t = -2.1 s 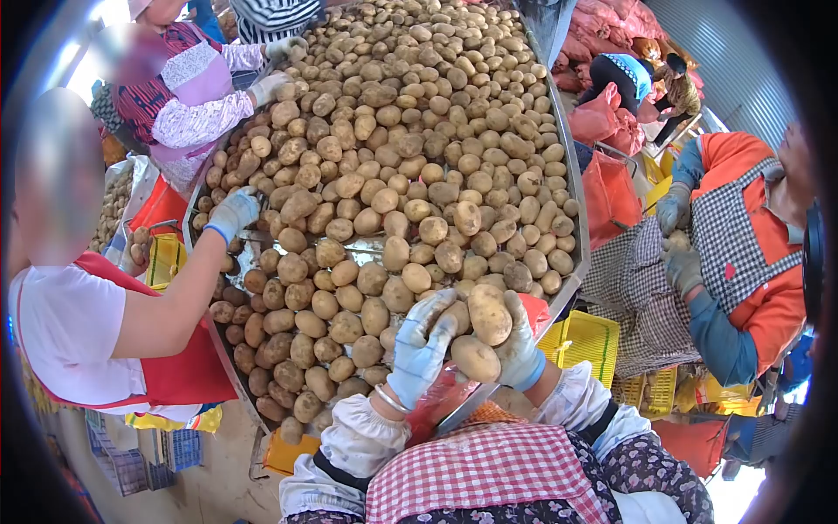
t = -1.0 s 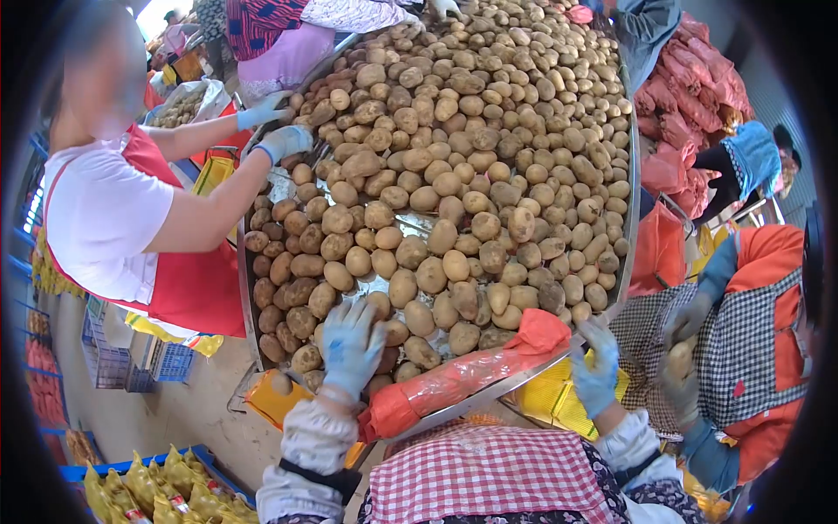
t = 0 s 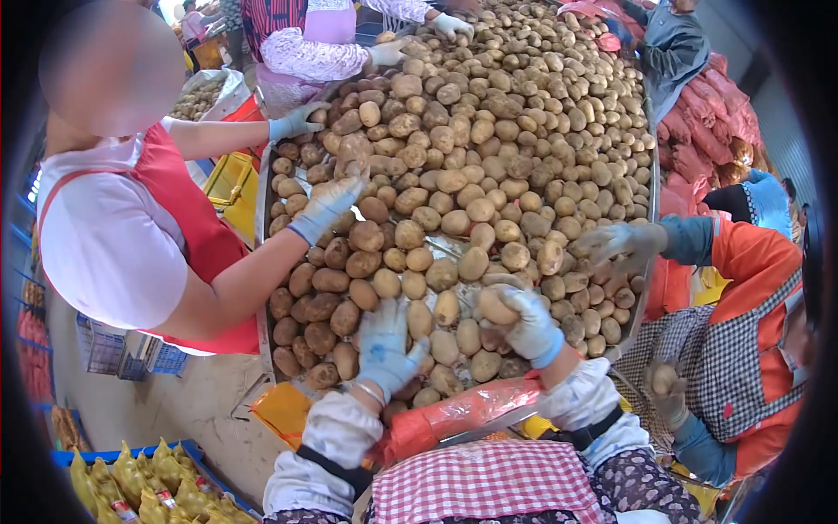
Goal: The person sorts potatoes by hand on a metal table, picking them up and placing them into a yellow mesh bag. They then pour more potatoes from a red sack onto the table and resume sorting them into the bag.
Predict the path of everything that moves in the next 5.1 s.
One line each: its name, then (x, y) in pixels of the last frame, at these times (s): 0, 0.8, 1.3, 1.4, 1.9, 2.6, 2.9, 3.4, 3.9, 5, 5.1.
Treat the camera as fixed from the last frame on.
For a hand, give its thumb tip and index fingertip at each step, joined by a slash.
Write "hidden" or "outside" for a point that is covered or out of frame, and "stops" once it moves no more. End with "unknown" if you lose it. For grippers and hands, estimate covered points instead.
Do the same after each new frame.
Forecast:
smooth tan potato: (498, 305) (485, 328) (485, 326) (487, 327) (495, 337) hidden hidden hidden hidden hidden hidden
round brown potato: hidden (446, 298) (477, 286) (479, 287) (510, 316) hidden hidden hidden hidden hidden hidden
round rough potato: hidden hidden hidden hidden hidden hidden (353, 367) (353, 367) hidden (399, 343) (405, 343)
left hand: (424, 341)/(407, 305) (434, 300)/(429, 272) (414, 241)/(407, 211) (420, 234)/(414, 207) (375, 339)/(367, 318) (374, 355)/(345, 321) (357, 397)/(336, 359) (332, 380)/(313, 350) (360, 341)/(347, 313) (375, 370)/(349, 331) (372, 386)/(353, 348)
right hand: (507, 294)/(489, 281) (482, 294)/(473, 275) (476, 299)/(474, 270) (478, 302)/(477, 269) (525, 291)/(495, 295) (614, 406)/(615, 402) (456, 381)/(452, 339) (386, 408)/(360, 389) (390, 392)/(391, 381) (410, 313)/(390, 326) (425, 309)/(394, 321)

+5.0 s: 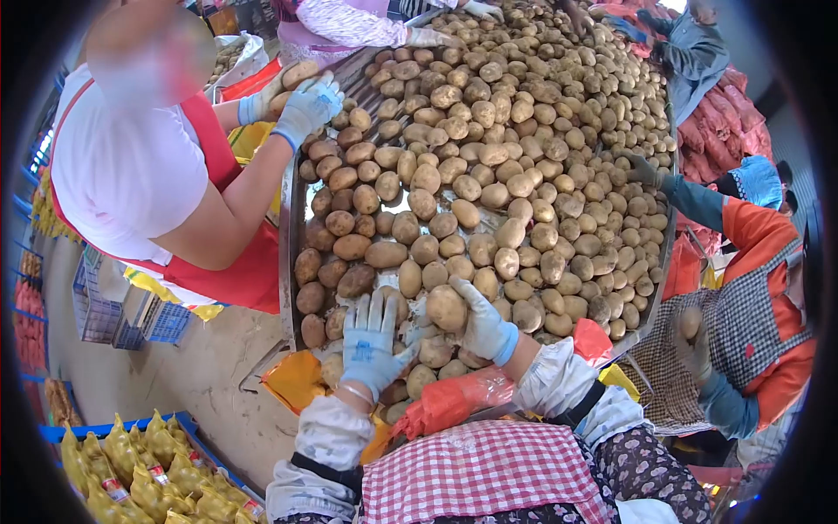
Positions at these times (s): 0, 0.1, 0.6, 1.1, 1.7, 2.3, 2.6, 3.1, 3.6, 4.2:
oblong potato: hidden hidden hidden hidden (507, 287) (533, 279) (538, 301) (559, 327) (570, 349) (560, 370)
round pale potato: hidden hidden hidden hidden hidden hidden (491, 214) (553, 285) (578, 304) (559, 332)
left hand: (410, 339)/(388, 295) (405, 356)/(387, 315) (398, 323)/(395, 296) (387, 282)/(390, 244) (437, 236)/(422, 203) (444, 197)/(430, 175) (481, 216)/(486, 193) (447, 255)/(440, 214) (442, 321)/(431, 292) (572, 321)/(575, 305)
right hand: (455, 279)/(430, 293) (473, 275)/(439, 286) (474, 287)/(475, 270) (462, 295)/(455, 281) (521, 259)/(496, 266) (580, 263)/(540, 248) (566, 264)/(527, 258) (573, 284)/(541, 279) (595, 307)/(563, 300) (569, 328)/(555, 318)

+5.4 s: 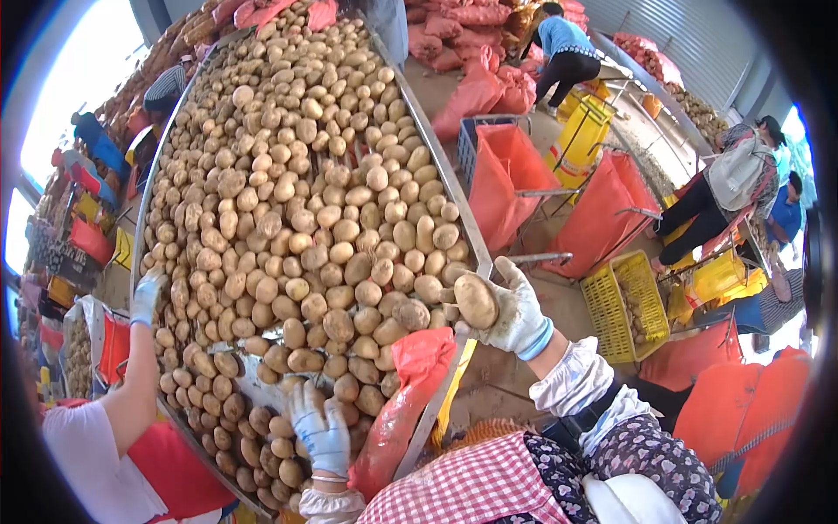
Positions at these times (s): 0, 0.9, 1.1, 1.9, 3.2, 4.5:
oblong potato: (475, 300) (419, 419) hidden hidden hidden hidden
yellow mesh bag: hidden hidden hidden (440, 419) (556, 332) (564, 357)
left hand: (332, 405)/(310, 385) (297, 421)/(279, 400) (264, 485)/(282, 478) (442, 438)/(435, 433) (495, 360)/(497, 355) (533, 370)/(529, 349)
right hand: (502, 259)/(456, 273) (395, 370)/(377, 385) (458, 350)/(449, 357) (437, 425)/(443, 409) (653, 315)/(650, 319) (587, 306)/(582, 310)

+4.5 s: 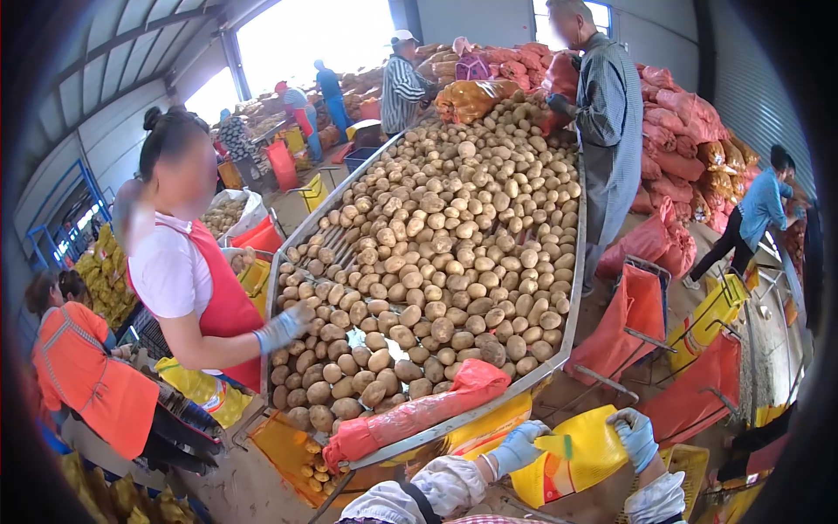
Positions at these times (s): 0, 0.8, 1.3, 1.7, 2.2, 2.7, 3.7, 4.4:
yellow mesh bag: (574, 455) (546, 473) (556, 475) (550, 472) (538, 464) (552, 462) (589, 443) (584, 422)
left hand: (544, 451)/(553, 432) (544, 460)/(541, 453) (547, 458)/(547, 452) (538, 460)/(540, 450) (532, 445)/(529, 442) (528, 448)/(524, 442) (567, 406)/(568, 406) (559, 381)/(566, 380)
right hand: (616, 422)/(610, 423) (567, 451)/(563, 446) (547, 458)/(544, 461) (556, 453)/(550, 455) (547, 448)/(551, 447) (598, 471)/(602, 468) (626, 446)/(622, 443) (612, 423)/(606, 428)

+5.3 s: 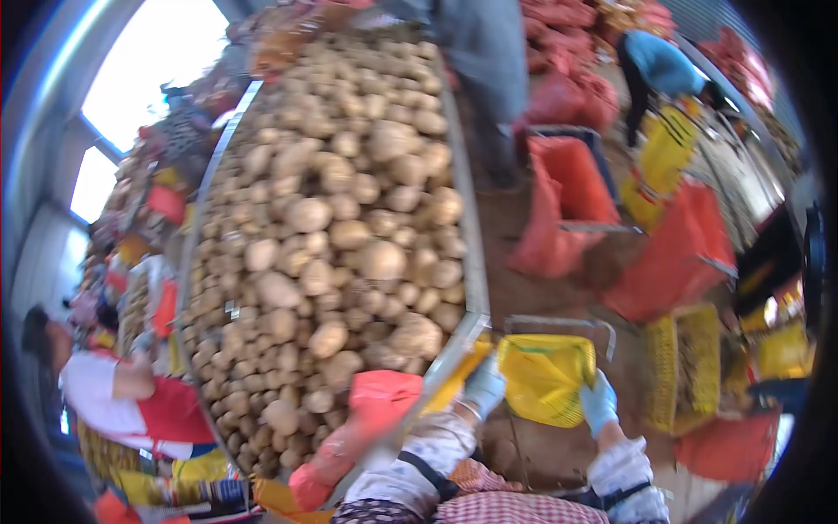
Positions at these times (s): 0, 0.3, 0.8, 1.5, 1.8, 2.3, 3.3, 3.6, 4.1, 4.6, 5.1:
yellow mesh bag: (545, 377) (552, 368) (547, 385) (551, 384) (541, 388) (546, 386) (534, 395) (535, 394) (544, 378) (534, 401) (539, 367)
left hand: (498, 370)/(500, 353) (515, 433)/(516, 412) (513, 487)/(538, 453) (506, 482)/(520, 447) (502, 476)/(510, 453) (505, 452)/(501, 438) (495, 462)/(486, 443) (498, 455)/(487, 430) (498, 462)/(499, 434) (351, 489)/(332, 470) (284, 434)/(263, 412)
right hand: (585, 386)/(587, 371) (593, 398)/(595, 371) (550, 491)/(553, 445) (563, 485)/(565, 446) (568, 477)/(564, 441) (567, 467)/(577, 446) (570, 457)/(568, 441) (568, 455)/(562, 445) (569, 448)/(563, 435) (534, 465)/(532, 445) (331, 382)/(321, 334)

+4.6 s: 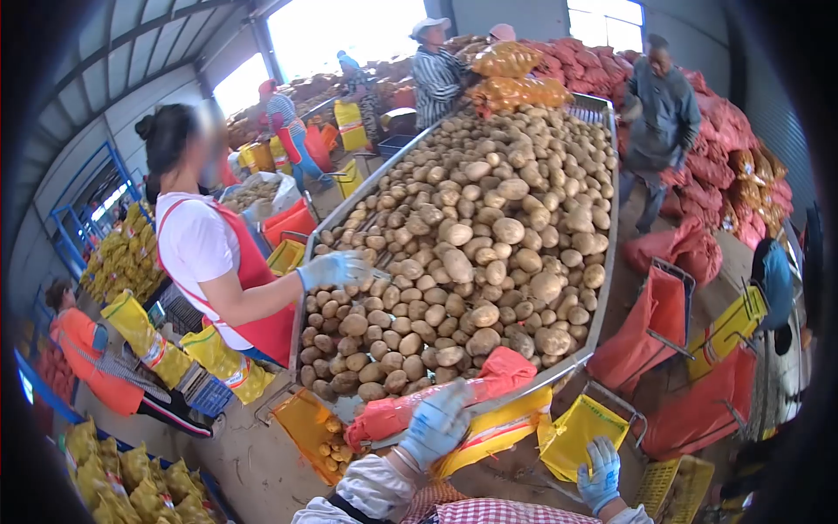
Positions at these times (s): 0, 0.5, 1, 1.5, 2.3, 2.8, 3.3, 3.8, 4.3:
yellow mesh bag: (583, 438) (599, 412) (599, 412) (599, 412) (599, 412) (599, 412) (599, 412) (599, 412) hidden
left hand: (467, 418)/(468, 394) (393, 366)/(383, 341) (399, 362)/(390, 337) (405, 354)/(390, 327) (392, 371)/(383, 339) unknown
right hand: (580, 467)/(589, 447) (474, 344)/(489, 308) (461, 336)/(479, 297) (460, 337)/(468, 301) (420, 355)/(425, 325) (407, 374)/(404, 349) (429, 354)/(436, 348) (401, 365)/(391, 339) (414, 314)/(419, 298)

